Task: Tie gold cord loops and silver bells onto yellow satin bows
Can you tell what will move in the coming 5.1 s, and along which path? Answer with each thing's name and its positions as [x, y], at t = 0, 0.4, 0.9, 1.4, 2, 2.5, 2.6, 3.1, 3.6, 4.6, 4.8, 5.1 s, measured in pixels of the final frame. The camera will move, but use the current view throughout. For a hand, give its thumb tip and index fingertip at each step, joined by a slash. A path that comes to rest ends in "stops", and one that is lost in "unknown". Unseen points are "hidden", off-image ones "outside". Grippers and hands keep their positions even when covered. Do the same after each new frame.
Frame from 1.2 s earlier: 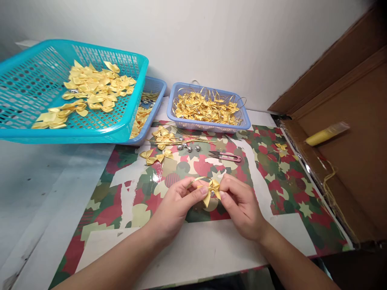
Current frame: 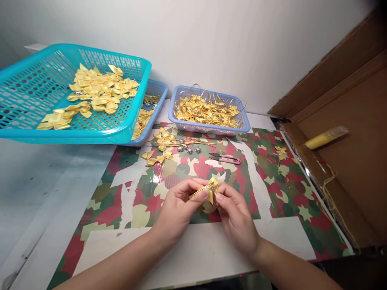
yellow satin bow with gold cord and silver bell: [213, 187] [214, 187] [212, 188] [211, 193] [211, 193] [212, 194] [212, 194] [211, 196] [210, 196] [207, 199] stops
left hand: [209, 189]/[207, 198] [211, 189]/[208, 198] [209, 187]/[204, 195] [211, 190]/[202, 200] [211, 189]/[197, 200] [212, 191]/[200, 202] [212, 191]/[199, 202] [212, 193]/[199, 201] [209, 195]/[198, 201] [207, 199]/[201, 202] [206, 195]/[200, 198] [208, 195]/[199, 201]
right hand: [216, 193]/[222, 207] [218, 194]/[222, 209] [217, 194]/[223, 210] [223, 198]/[229, 210] [225, 196]/[232, 210] [224, 196]/[229, 210] [224, 196]/[229, 210] [220, 197]/[223, 209] [221, 197]/[223, 211] [215, 194]/[212, 206] stops

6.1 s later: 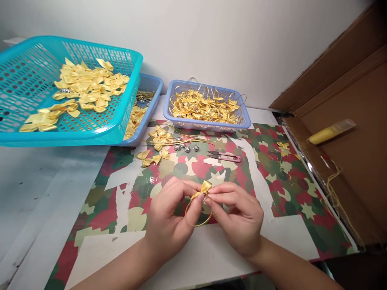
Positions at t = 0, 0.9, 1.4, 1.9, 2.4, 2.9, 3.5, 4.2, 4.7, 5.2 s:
left hand: [202, 198]/[200, 205] [202, 188]/[189, 201] [201, 184]/[190, 199] [203, 191]/[194, 204] [204, 196]/[197, 208] [202, 189]/[190, 201] [204, 190]/[190, 202] [203, 188]/[190, 202] [204, 191]/[193, 203] [203, 186]/[193, 200]
right hand: [209, 198]/[208, 204] [210, 192]/[210, 194] [220, 191]/[213, 201] [217, 196]/[219, 209] [216, 199]/[216, 212] [216, 197]/[217, 210] [216, 198]/[219, 212] [217, 196]/[221, 211] [215, 198]/[221, 211] [211, 195]/[216, 209]

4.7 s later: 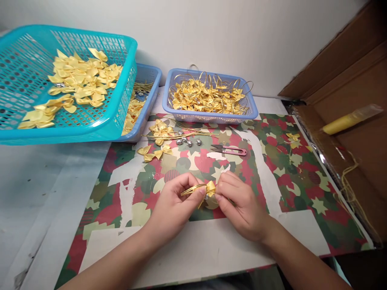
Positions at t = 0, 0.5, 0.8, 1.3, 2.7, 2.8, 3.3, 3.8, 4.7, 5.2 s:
left hand: [208, 187]/[196, 199] [206, 182]/[195, 196] [205, 183]/[196, 196] [204, 182]/[195, 195] [207, 183]/[195, 196] [206, 182]/[197, 196] [207, 184]/[198, 199] [204, 187]/[194, 202] [206, 191]/[194, 205] [209, 194]/[193, 207]
right hand: [218, 194]/[225, 207] [215, 191]/[220, 205] [215, 190]/[220, 204] [214, 190]/[221, 205] [214, 187]/[221, 204] [213, 187]/[221, 204] [210, 190]/[217, 206] [208, 191]/[219, 206] [211, 196]/[217, 210] [211, 201]/[209, 208]

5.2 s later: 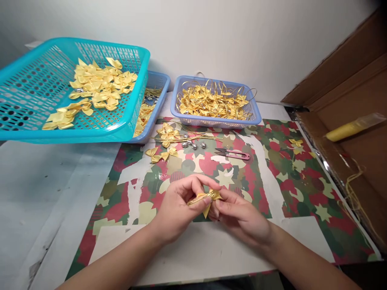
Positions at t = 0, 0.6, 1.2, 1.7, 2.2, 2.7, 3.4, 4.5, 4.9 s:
left hand: [214, 195]/[199, 207] [213, 194]/[203, 206] [215, 195]/[202, 208] [215, 197]/[203, 208] [216, 197]/[206, 209] [214, 196]/[204, 208] [216, 196]/[199, 201] [216, 200]/[201, 206] [219, 202]/[200, 206]
right hand: [216, 201]/[213, 209] [215, 199]/[221, 212] [217, 194]/[224, 212] [216, 194]/[223, 210] [217, 194]/[227, 212] [217, 195]/[226, 212] [220, 199]/[225, 214] [224, 202]/[228, 218] [223, 203]/[228, 218]

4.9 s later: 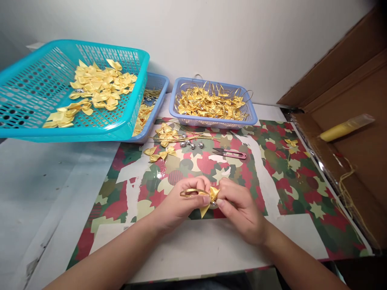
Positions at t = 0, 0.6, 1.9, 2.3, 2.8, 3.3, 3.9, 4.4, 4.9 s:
yellow satin bow with gold cord and silver bell: [210, 196] [209, 188] [206, 180] [206, 181] [208, 183] [206, 179] [208, 187] [207, 189] [207, 184]
left hand: [215, 198]/[198, 203] [210, 187]/[197, 195] [206, 182]/[199, 193] [208, 181]/[199, 190] [207, 184]/[198, 191] [204, 179]/[196, 189] [206, 186]/[205, 193] [206, 188]/[203, 189] [203, 190]/[203, 190]
right hand: [219, 200]/[225, 214] [217, 191]/[219, 206] [220, 198]/[212, 201] [247, 188]/[248, 189] [246, 189]/[247, 191] [232, 186]/[231, 188] [224, 193]/[224, 193] [216, 188]/[210, 188] [225, 186]/[220, 189]

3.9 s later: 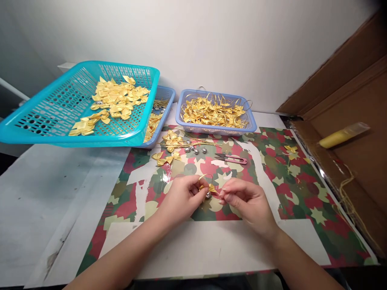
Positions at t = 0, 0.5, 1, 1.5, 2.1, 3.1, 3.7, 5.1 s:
left hand: [208, 188]/[208, 196] [209, 190]/[206, 192] [206, 193]/[206, 193] [204, 188]/[206, 190] [207, 185]/[207, 188] [207, 186]/[208, 187] [209, 185]/[209, 185] [209, 184]/[206, 191]
right hand: [225, 194]/[225, 194] [218, 190]/[213, 190] [227, 188]/[222, 191] [214, 192]/[207, 188] [217, 191]/[212, 193] [215, 188]/[216, 193] stops

